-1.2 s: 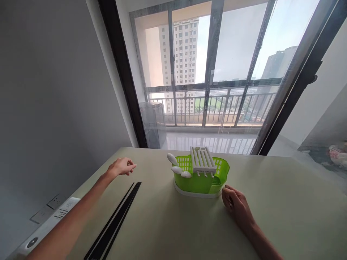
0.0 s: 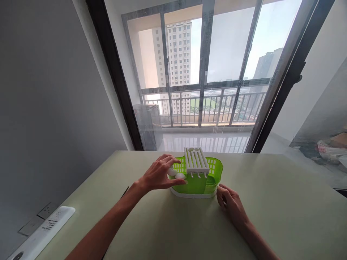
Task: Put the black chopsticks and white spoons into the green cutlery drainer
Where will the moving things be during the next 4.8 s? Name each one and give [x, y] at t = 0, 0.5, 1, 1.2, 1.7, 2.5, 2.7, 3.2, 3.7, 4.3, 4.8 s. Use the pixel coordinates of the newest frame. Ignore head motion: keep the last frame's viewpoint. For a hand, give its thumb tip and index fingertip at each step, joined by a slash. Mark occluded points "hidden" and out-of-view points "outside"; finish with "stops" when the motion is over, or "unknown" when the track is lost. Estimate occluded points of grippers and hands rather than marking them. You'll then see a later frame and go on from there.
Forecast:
bunch of white spoons: [176, 174] [179, 174] [177, 170] [176, 168] [176, 166] [174, 159] [167, 151] [145, 178] [135, 212] [137, 219] [139, 219]
left hand: [186, 185]/[183, 164] [187, 182]/[184, 174] [184, 174]/[183, 173] [183, 169]/[181, 170] [184, 158]/[176, 164] [174, 142]/[166, 153] [160, 133]/[154, 146] [148, 157]/[140, 169] [151, 190]/[136, 192] [156, 199]/[141, 200] [156, 201]/[146, 199]

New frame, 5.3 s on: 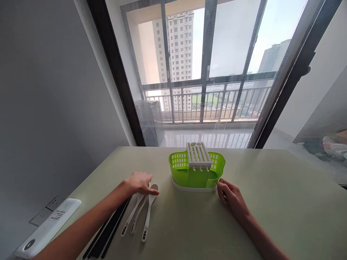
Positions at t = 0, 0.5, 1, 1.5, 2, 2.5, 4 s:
green cutlery drainer: [197, 170] [198, 171] [188, 164] [149, 158] [144, 156] stops
left hand: [159, 195]/[150, 185] [205, 157]/[198, 144] [198, 159]/[193, 142] [149, 147]/[150, 138] [167, 159]/[171, 147] [212, 190]/[211, 187] [210, 190]/[214, 192]
right hand: [217, 182]/[224, 195] [217, 182]/[224, 195] [217, 181]/[224, 194] [217, 182]/[224, 194] [215, 182]/[222, 195] [207, 189]/[214, 197] [198, 201]/[204, 209]

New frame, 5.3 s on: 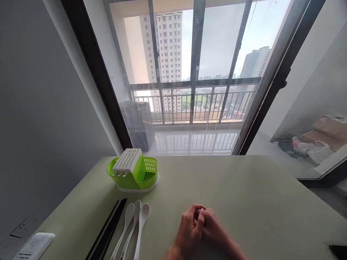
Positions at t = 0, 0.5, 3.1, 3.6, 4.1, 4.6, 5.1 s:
bunch of black chopsticks: [107, 231] [107, 231] [106, 233] [108, 226] [138, 231] [176, 237] [170, 240]
left hand: [204, 212]/[208, 212] [204, 212]/[208, 212] [96, 252]/[98, 245] [102, 240]/[103, 236] unknown
right hand: [191, 221]/[200, 229] [191, 222]/[198, 230] [191, 216]/[202, 226] [192, 216]/[203, 225] [197, 205]/[193, 201] [198, 203]/[196, 202] [207, 199]/[204, 199]

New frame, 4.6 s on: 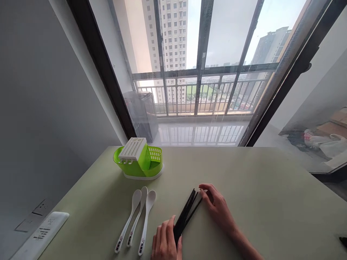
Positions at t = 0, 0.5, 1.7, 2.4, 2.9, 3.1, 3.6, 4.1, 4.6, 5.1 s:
bunch of white spoons: [137, 216] [137, 216] [140, 211] [141, 209] [145, 208] [147, 208] [148, 207] [188, 216] [216, 220] [213, 221]
left hand: [173, 235]/[174, 217] [161, 228]/[155, 215] [144, 218]/[132, 207] [141, 216]/[135, 208] [141, 217]/[142, 207] [142, 216]/[143, 208] [142, 216]/[145, 211] [180, 228]/[182, 214] [202, 230]/[206, 216] [202, 233]/[205, 214]
right hand: [202, 190]/[199, 189] [210, 187]/[207, 187] [210, 187]/[207, 187] [209, 186]/[207, 187] [209, 187]/[206, 188] [209, 187]/[206, 188] [208, 187]/[206, 188] [210, 185]/[208, 186] [231, 177]/[229, 175] [232, 177]/[231, 175]

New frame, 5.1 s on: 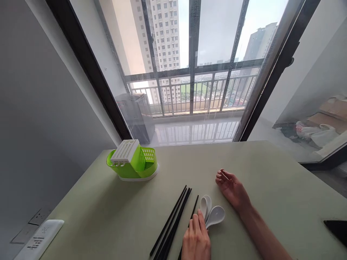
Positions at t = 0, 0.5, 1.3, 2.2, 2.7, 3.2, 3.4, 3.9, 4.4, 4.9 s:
bunch of white spoons: [208, 217] [208, 219] [204, 223] stops
green cutlery drainer: [132, 162] [132, 162] [135, 162] [189, 159] [201, 161] stops
left hand: [198, 230]/[201, 212] [199, 232]/[200, 213] [129, 156]/[124, 148] [193, 159]/[191, 148] [207, 164]/[207, 149] [163, 171]/[164, 173] [165, 181]/[162, 190] [170, 191]/[165, 200] stops
right hand: [224, 173]/[224, 171] [225, 173]/[224, 171] [224, 173]/[223, 171] [223, 173]/[222, 171] [229, 173]/[230, 172] [229, 174]/[230, 172] [229, 174]/[230, 172] [229, 173]/[229, 173] [218, 175]/[221, 172] [215, 177]/[216, 174]

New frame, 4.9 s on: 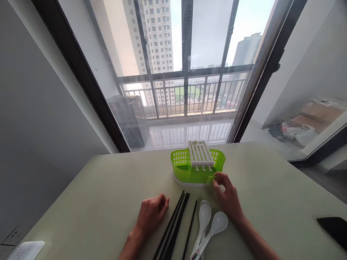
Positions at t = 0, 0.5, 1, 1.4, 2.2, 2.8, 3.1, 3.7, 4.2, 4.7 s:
pair of black chopsticks: [169, 225] [169, 225] [169, 226] [157, 217] [146, 199] [146, 200] [144, 199] [147, 195] [148, 195] [154, 193]
left hand: [167, 199]/[164, 209] [170, 204]/[166, 212] [173, 218]/[167, 216] [162, 209]/[162, 206] [154, 196]/[155, 196] [155, 196]/[156, 197] [154, 193]/[157, 188] [142, 185]/[144, 186] [145, 191]/[145, 187] [154, 193]/[151, 190]
right hand: [214, 181]/[214, 177] [215, 181]/[215, 179] [219, 180]/[220, 173] [224, 180]/[226, 174] [235, 177]/[238, 172] [198, 170]/[197, 163] [167, 189]/[164, 186] [160, 210]/[156, 202] [161, 208]/[159, 214] [166, 197]/[168, 210]

